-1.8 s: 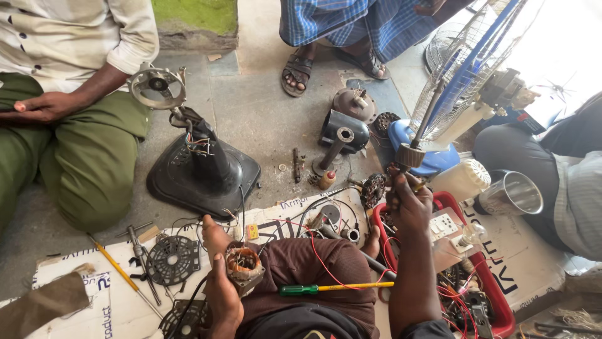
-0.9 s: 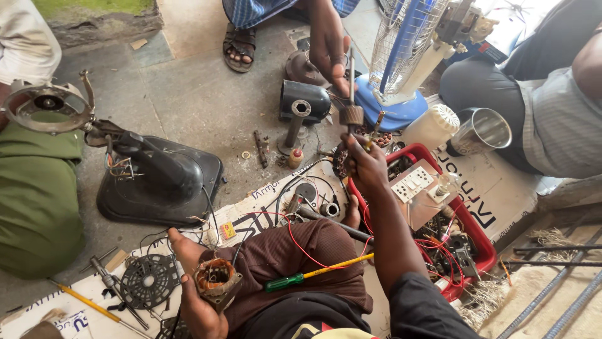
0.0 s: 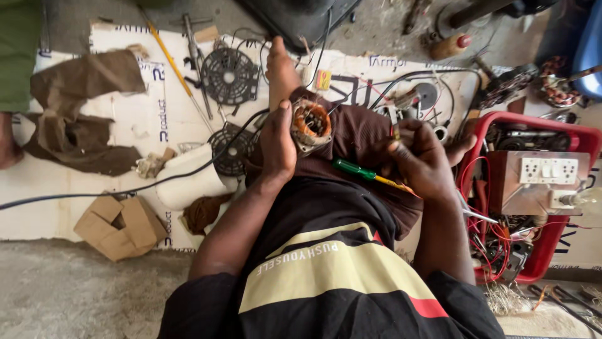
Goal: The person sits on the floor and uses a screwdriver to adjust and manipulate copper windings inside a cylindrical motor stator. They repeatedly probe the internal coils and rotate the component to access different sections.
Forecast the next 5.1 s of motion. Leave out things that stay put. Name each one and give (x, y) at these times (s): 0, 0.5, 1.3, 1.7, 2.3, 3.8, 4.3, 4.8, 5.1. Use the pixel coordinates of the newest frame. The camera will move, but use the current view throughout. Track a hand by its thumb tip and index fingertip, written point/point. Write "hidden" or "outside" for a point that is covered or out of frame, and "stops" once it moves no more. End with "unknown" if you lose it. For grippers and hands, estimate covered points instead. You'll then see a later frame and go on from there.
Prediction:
small yellow screwdriver: (395, 130) (350, 140) (387, 132) (351, 153) (352, 153) (354, 142) (360, 162) (383, 163) (487, 139)
left hand: (283, 107)/(296, 110) (293, 110)/(300, 111) (297, 108)/(303, 110) (297, 110)/(301, 109) (298, 110)/(303, 111) (299, 110)/(308, 114) (296, 108)/(309, 123) stops
right hand: (393, 146)/(395, 128) (337, 155)/(344, 139) (387, 136)/(388, 125) (356, 170)/(356, 155) (360, 165)/(357, 153) (365, 153)/(358, 145) (360, 172)/(362, 159) (398, 168)/(386, 152) (505, 140)/(502, 127)

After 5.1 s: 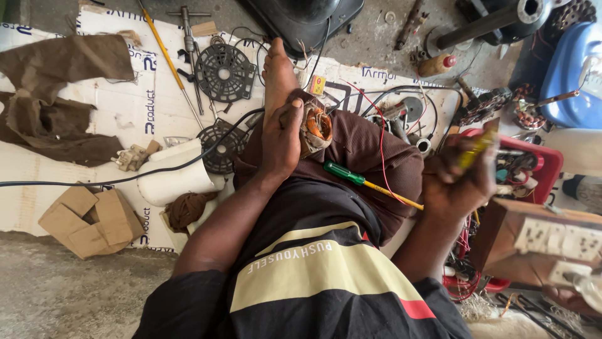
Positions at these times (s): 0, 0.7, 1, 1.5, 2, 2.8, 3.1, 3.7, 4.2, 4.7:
motor stator with copper windings: (316, 129) (319, 131) (321, 130) (323, 130) (326, 131) (328, 135) stops
small yellow screwdriver: (475, 151) (344, 155) (365, 142) (348, 153) (345, 145) (366, 160) (354, 157) (355, 149) (352, 149) (352, 153)
left hand: (297, 106)/(305, 114) (308, 111)/(307, 110) (310, 111)/(309, 110) (315, 116)/(314, 112) (318, 117)/(321, 113) (320, 124)/(316, 113) (322, 125)/(315, 113) stops
right hand: (491, 154)/(490, 141) (350, 166)/(348, 153) (375, 157)/(373, 141) (356, 166)/(353, 153) (351, 156)/(349, 144) (380, 177)/(378, 162) (363, 169)/(359, 156) (362, 161)/(360, 147) (358, 161)/(356, 149) (362, 166)/(357, 153)

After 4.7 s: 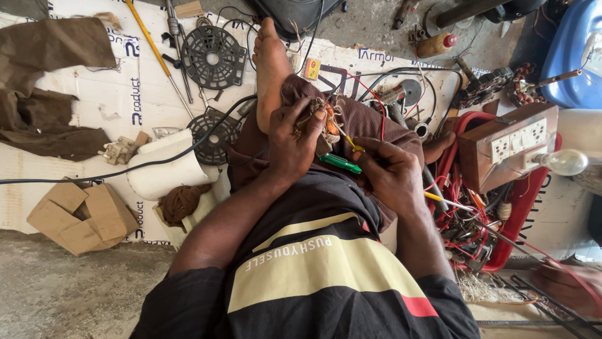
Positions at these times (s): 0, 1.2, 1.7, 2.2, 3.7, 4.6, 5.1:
motor stator with copper windings: (325, 125) (321, 126) (311, 124) (313, 129) (320, 132) (314, 134) (312, 135)
small yellow screwdriver: (351, 143) (399, 144) (421, 145) (438, 146) (359, 121) (352, 145) (343, 138)
left hand: (321, 117)/(311, 100) (307, 114)/(304, 101) (286, 105)/(296, 102) (289, 104)/(300, 108) (323, 120)/(312, 107) (298, 108)/(305, 112) (298, 109)/(303, 112)
right hand: (361, 156)/(356, 143) (377, 137)/(379, 137) (579, 145)/(577, 141) (456, 108)/(447, 97) (332, 124)/(333, 128) (358, 155)/(361, 143) (346, 150)/(350, 137)

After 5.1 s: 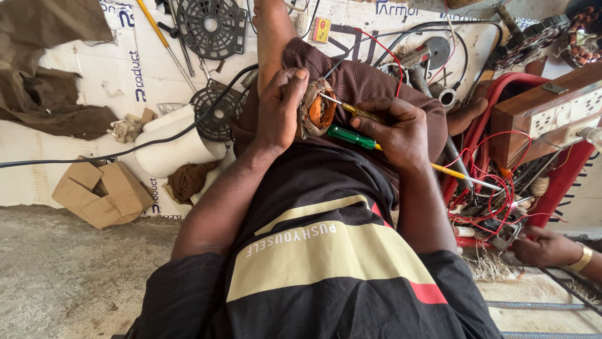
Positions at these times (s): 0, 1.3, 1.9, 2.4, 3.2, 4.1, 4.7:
motor stator with copper windings: (318, 107) (322, 106) (313, 98) (309, 97) (300, 91) (298, 99) (303, 99)
small yellow screwdriver: (353, 109) (380, 109) (385, 121) (385, 123) (421, 120) (438, 106) (436, 124)
left hand: (300, 77)/(308, 80) (312, 76)/(312, 75) (280, 64)/(299, 71) (273, 60)/(298, 70) (268, 56)/(295, 63) (279, 58)/(297, 69) (275, 64)/(297, 60)
right hand: (356, 123)/(361, 108) (348, 112)/(351, 112) (362, 120)/(363, 119) (361, 124)/(362, 124) (398, 115)/(404, 116) (434, 119)/(439, 98) (469, 117)/(436, 112)

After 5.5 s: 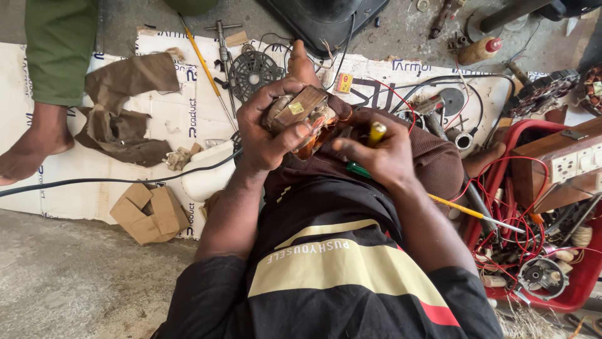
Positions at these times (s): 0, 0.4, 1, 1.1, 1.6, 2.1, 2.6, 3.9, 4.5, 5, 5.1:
motor stator with copper windings: (301, 117) (292, 129) (295, 117) (296, 115) (283, 128) (257, 138) (211, 163) (186, 179) (205, 192) stops
small yellow screwdriver: (376, 134) (357, 144) (349, 142) (344, 144) (340, 143) (330, 156) (352, 153) (426, 132) (346, 188) (308, 179) (306, 183)
left hand: (303, 125)/(300, 88) (292, 145)/(289, 99) (256, 100)/(262, 76) (255, 106)/(259, 79) (233, 142)/(236, 93) (262, 203)/(220, 106) (163, 207)/(182, 120) (179, 235)/(133, 127) (219, 248)/(148, 133) (199, 246)/(167, 130) (202, 245)/(169, 128)
right hand: (338, 145)/(343, 124) (321, 139)/(326, 123) (316, 164)/(313, 116) (312, 170)/(310, 109) (301, 175)/(294, 114) (279, 188)/(286, 118) (319, 161)/(314, 133) (435, 132)/(436, 128) (348, 201)/(400, 188) (307, 192)/(354, 176) (304, 194)/(351, 182)

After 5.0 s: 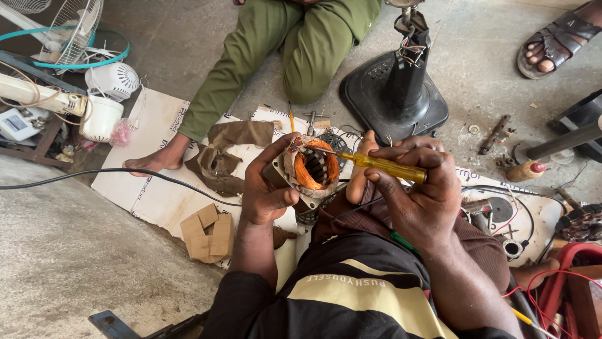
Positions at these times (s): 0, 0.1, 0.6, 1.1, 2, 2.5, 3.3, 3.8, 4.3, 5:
motor stator with copper windings: (307, 171) (307, 172) (307, 174) (310, 179) (303, 184) (279, 177) (295, 166) (295, 161) (296, 152) (313, 172)
small yellow screwdriver: (374, 163) (373, 163) (375, 165) (379, 157) (449, 158) (423, 201) (403, 178) (393, 173) (376, 183) (388, 181)
left hand: (293, 196)/(296, 135) (295, 196)/(297, 135) (289, 194)/(301, 142) (288, 187)/(305, 159) (273, 175)/(303, 157) (246, 147)/(295, 153) (267, 137)/(314, 144) (271, 139)/(323, 144) (270, 142)/(328, 144) (291, 141)/(329, 148)
right hand: (371, 175)/(403, 162) (369, 175)/(401, 163) (369, 175)/(402, 165) (369, 164)/(397, 147) (460, 156)/(478, 142) (433, 172)/(434, 170) (377, 175)/(377, 158) (372, 167)/(370, 163) (355, 177)/(354, 173) (362, 193)/(363, 174)

